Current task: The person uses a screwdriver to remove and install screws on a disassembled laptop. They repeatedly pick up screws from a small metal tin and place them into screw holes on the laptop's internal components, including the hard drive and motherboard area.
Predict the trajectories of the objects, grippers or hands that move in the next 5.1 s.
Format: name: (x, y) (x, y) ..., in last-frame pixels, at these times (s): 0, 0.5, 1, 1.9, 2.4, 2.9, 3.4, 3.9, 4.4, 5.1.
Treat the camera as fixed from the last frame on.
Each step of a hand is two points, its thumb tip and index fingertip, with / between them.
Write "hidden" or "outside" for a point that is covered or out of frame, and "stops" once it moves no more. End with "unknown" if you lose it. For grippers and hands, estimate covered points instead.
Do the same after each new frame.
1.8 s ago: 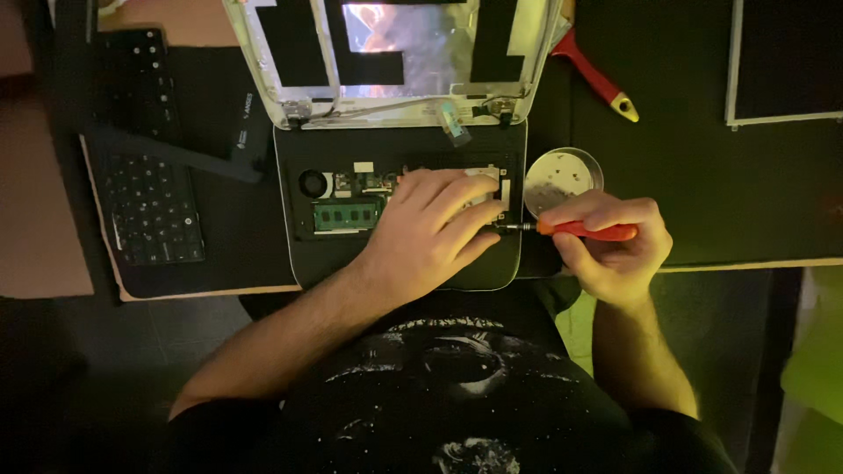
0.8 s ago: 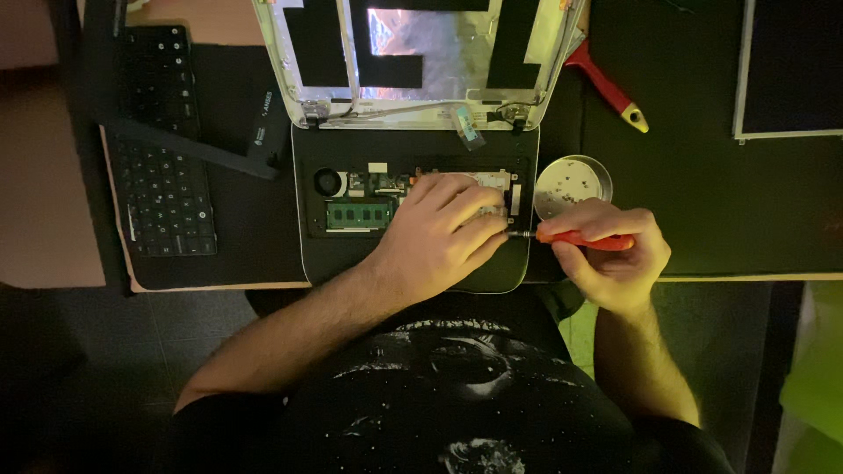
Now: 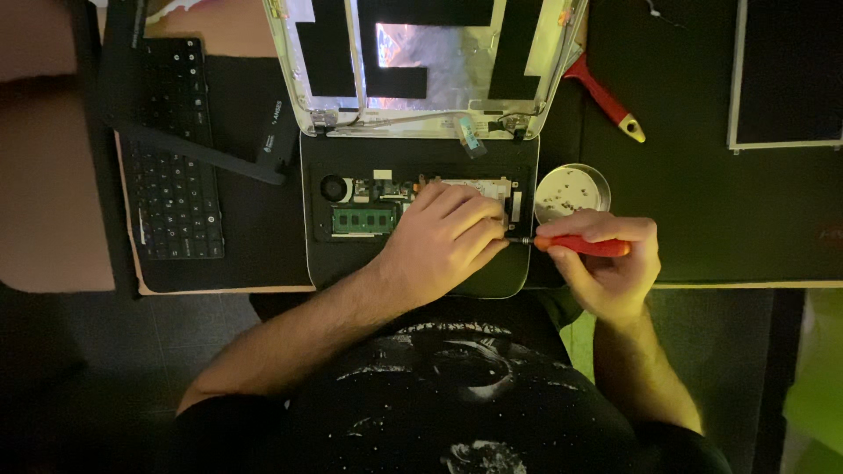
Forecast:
red-handled screwdriver: (576, 245) (574, 243) (583, 237) (563, 253) (553, 250) stops
left hand: (512, 235)/(500, 226) (510, 240)/(498, 229) (510, 248)/(495, 224) (505, 273)/(493, 255) stops
right hand: (547, 248)/(587, 237) (529, 243)/(586, 223) (542, 241)/(601, 219) (529, 251)/(546, 239) (519, 246)/(528, 239) (522, 240)/(529, 241) (525, 240)/(529, 242) (521, 242)/(528, 242) (516, 243)/(522, 239) (521, 240)/(530, 243)

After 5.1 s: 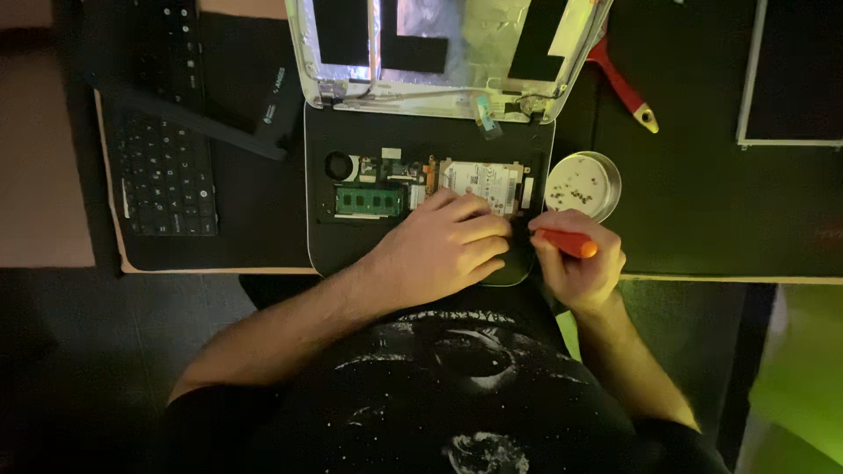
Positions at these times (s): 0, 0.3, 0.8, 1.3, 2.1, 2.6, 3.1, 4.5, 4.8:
red-handled screwdriver: (561, 240) (564, 240) (568, 236) (564, 237) (556, 238) (543, 235) (548, 231) hidden hidden
left hand: (511, 262)/(503, 242) (511, 266)/(498, 246) (510, 263)/(498, 245) (509, 263)/(501, 244) (480, 262)/(478, 250) (394, 238)/(381, 248) stops
right hand: (528, 229)/(536, 233) (530, 230)/(532, 229) (535, 228)/(535, 228) (532, 231)/(531, 232) (555, 242)/(564, 236) (547, 237)/(586, 246) (559, 251)/(560, 236) (585, 254)/(568, 250) (542, 245)/(562, 246)

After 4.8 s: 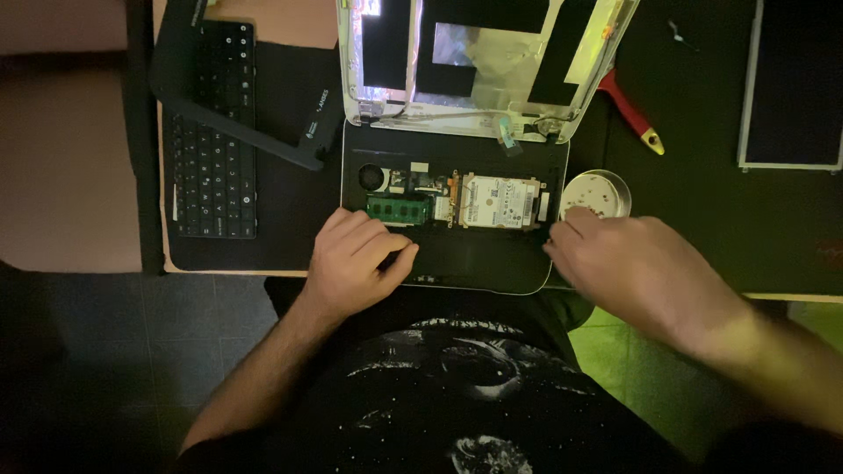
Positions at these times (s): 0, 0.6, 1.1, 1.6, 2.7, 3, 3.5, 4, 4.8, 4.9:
right hand: (553, 255)/(572, 257) (575, 267)/(558, 246) (601, 255)/(561, 245) (604, 265)/(569, 255) (612, 259)/(580, 260) (606, 269)/(565, 254) (604, 261)/(574, 260) (597, 261)/(573, 259) stops

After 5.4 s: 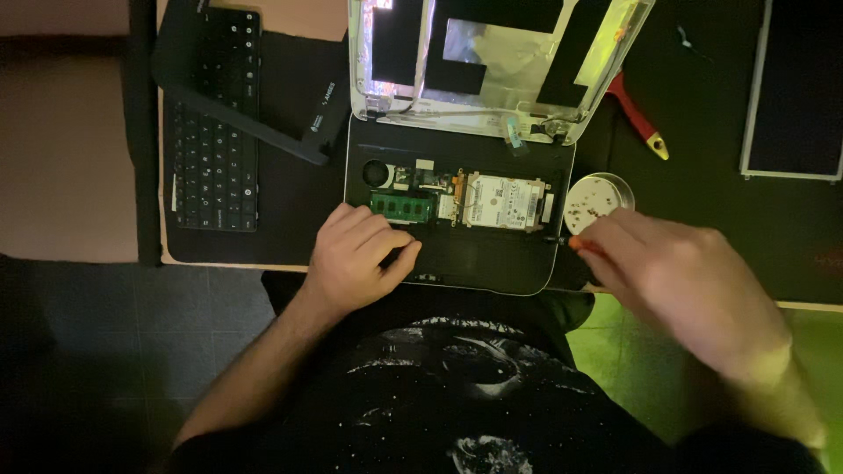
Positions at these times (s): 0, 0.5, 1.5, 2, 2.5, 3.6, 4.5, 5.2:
red-handled screwdriver: (582, 245) (696, 221) (710, 233) (676, 225) (652, 215) (603, 187) (437, 142) (440, 148)
left hand: (419, 238)/(405, 247) (380, 242)/(370, 264) (413, 216)/(374, 157) (421, 225)/(378, 166) (412, 207)/(387, 170) (422, 224)/(390, 170) (395, 186)/(380, 179) (386, 185)/(381, 180)
right hand: (586, 259)/(584, 246) (674, 208)/(688, 215) (720, 222)/(734, 220) (660, 210)/(696, 208) (621, 205)/(674, 209) (564, 176)/(637, 165) (413, 150)/(446, 113) (414, 156)/(447, 121)

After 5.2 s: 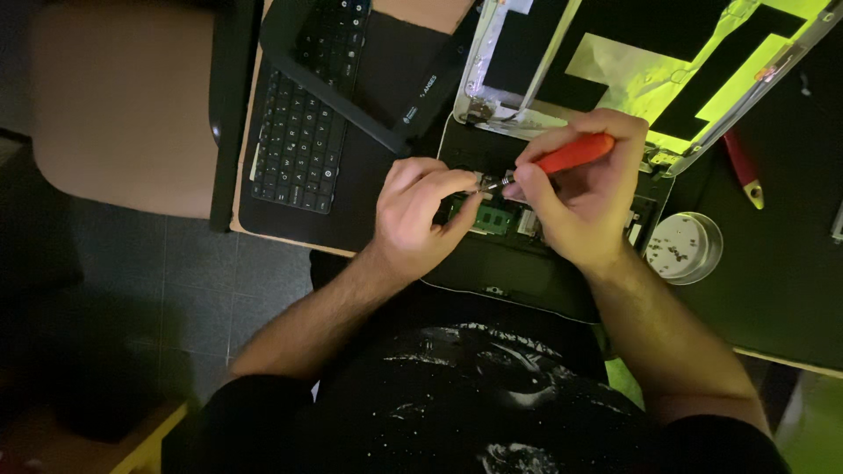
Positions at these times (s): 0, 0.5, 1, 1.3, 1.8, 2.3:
red-handled screwdriver: (556, 161) (547, 167) (545, 170) (541, 171) (531, 179) (521, 185)
right hand: (521, 164)/(574, 134) (509, 175)/(564, 136) (507, 178)/(558, 143) (500, 181)/(553, 144) (496, 180)/(531, 153) (491, 185)/(522, 151)

